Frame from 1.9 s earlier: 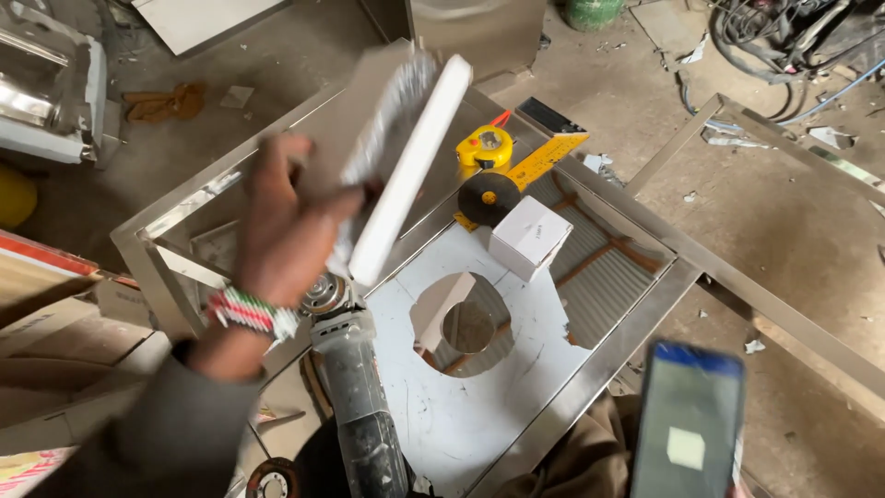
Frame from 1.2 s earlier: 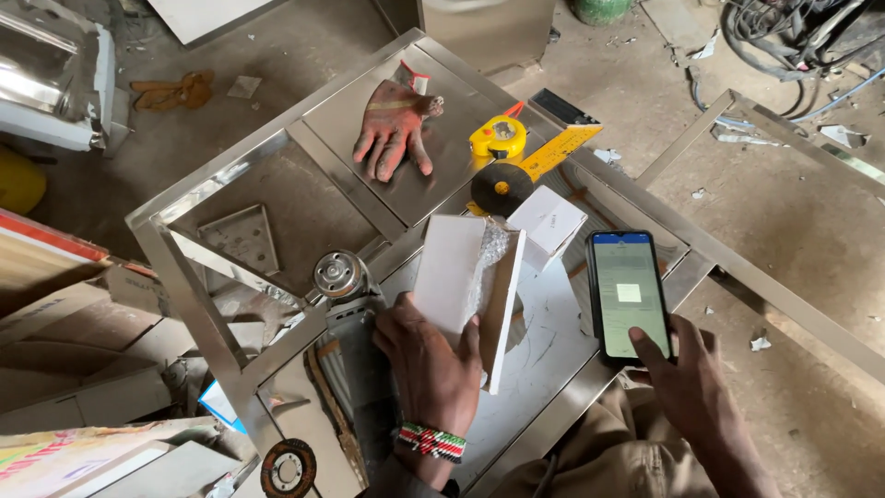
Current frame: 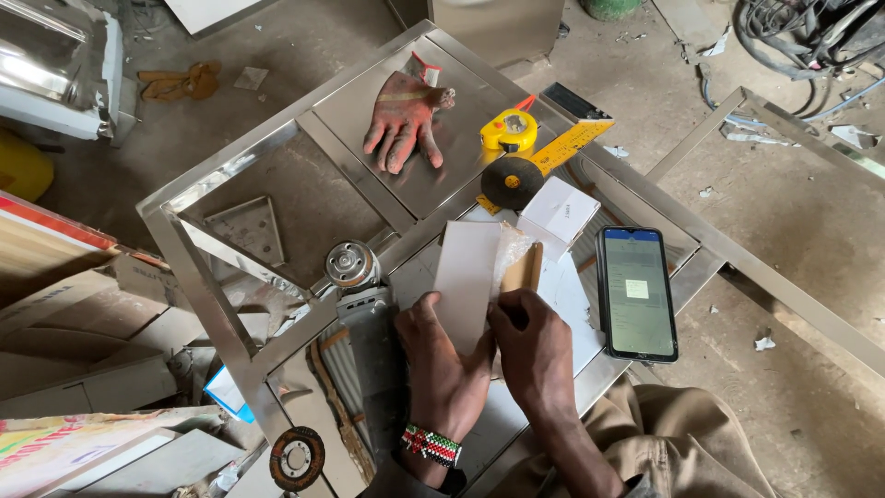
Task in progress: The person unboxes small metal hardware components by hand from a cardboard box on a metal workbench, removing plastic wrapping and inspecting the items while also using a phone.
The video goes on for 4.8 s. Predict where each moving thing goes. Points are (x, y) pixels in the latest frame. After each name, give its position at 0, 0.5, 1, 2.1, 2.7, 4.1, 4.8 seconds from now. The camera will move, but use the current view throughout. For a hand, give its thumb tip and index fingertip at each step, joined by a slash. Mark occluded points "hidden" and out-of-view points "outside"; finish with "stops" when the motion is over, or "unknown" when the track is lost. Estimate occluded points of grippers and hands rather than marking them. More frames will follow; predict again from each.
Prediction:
long white cardboard box: (484, 288) (472, 290) (466, 287) (460, 276) stops
bubble wrap bag: (509, 263) (508, 297) (536, 307) (570, 384) (543, 387) (491, 370) (363, 268)
clear acrylic flow meter: hidden (509, 304) (535, 313) (574, 381) (542, 386) (508, 413) (595, 377)
left hand: (494, 326)/(442, 294) (478, 325)/(435, 295) (477, 323)/(431, 294) (528, 328)/(511, 310) (501, 304)/(484, 296) (453, 316)/(446, 299) (288, 248)/(274, 253)
right hand: (492, 310)/(493, 309) (540, 297)/(531, 316) (620, 304)/(597, 306) (616, 365)/(571, 328) (587, 373)/(564, 351) (568, 459)/(573, 408) (641, 451)/(623, 385)

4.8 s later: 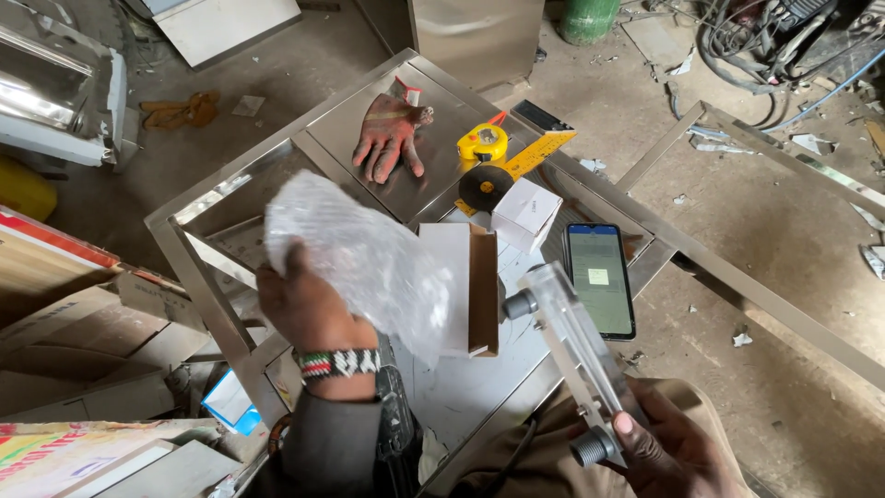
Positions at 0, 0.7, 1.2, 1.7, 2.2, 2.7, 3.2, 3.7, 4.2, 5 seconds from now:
bubble wrap bag: (362, 263) (468, 379) stops
clear acrylic flow meter: (577, 362) (449, 382) (217, 482) (231, 477) (247, 468) (294, 433) (296, 429) (303, 423) stops
grey angle grinder: (384, 380) (384, 380) (325, 359) (325, 365) (340, 357) (358, 356) (353, 358) (361, 354) stops
worn brown abrasive disc: (283, 437) (283, 437) (283, 437) (276, 454) hidden hidden hidden hidden hidden hidden
left hand: (295, 250)/(280, 256) (378, 442)/(385, 392) (251, 453)/(227, 454) (253, 458)/(229, 471) (248, 435)/(242, 425) (306, 415)/(268, 472) (302, 410)/(269, 463) (279, 407)/(277, 415) (280, 405)/(282, 415) (278, 403)/(289, 429)
right hand: (619, 425)/(604, 369) (467, 473)/(495, 397) (318, 466)/(333, 387) (327, 457)/(354, 373) (352, 443)/(378, 369) (370, 438)/(391, 374) (376, 421)/(392, 377) (598, 294)/(589, 283) (591, 298)/(578, 286) (602, 330)/(593, 318)

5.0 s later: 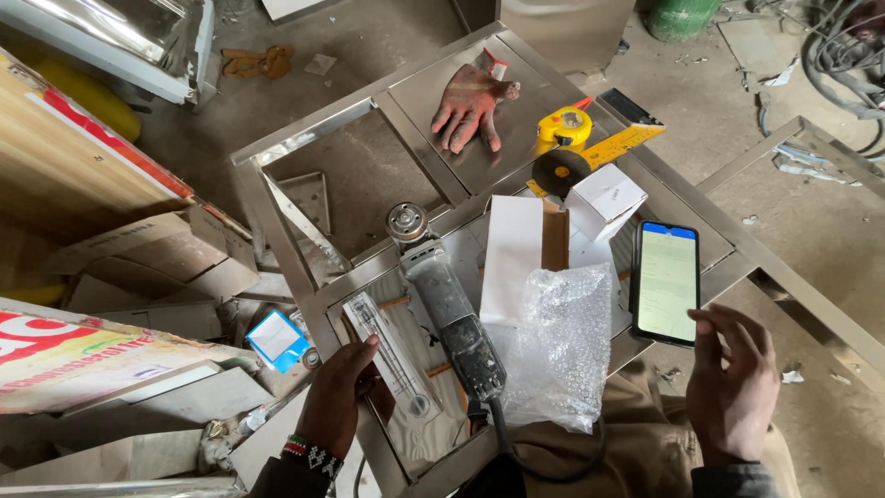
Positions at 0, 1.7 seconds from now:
black smartphone: (666, 282) (881, 408)
left hand: (373, 340)/(379, 366) (369, 339)/(364, 380)
right hand: (705, 327)/(695, 314) (809, 413)/(819, 412)

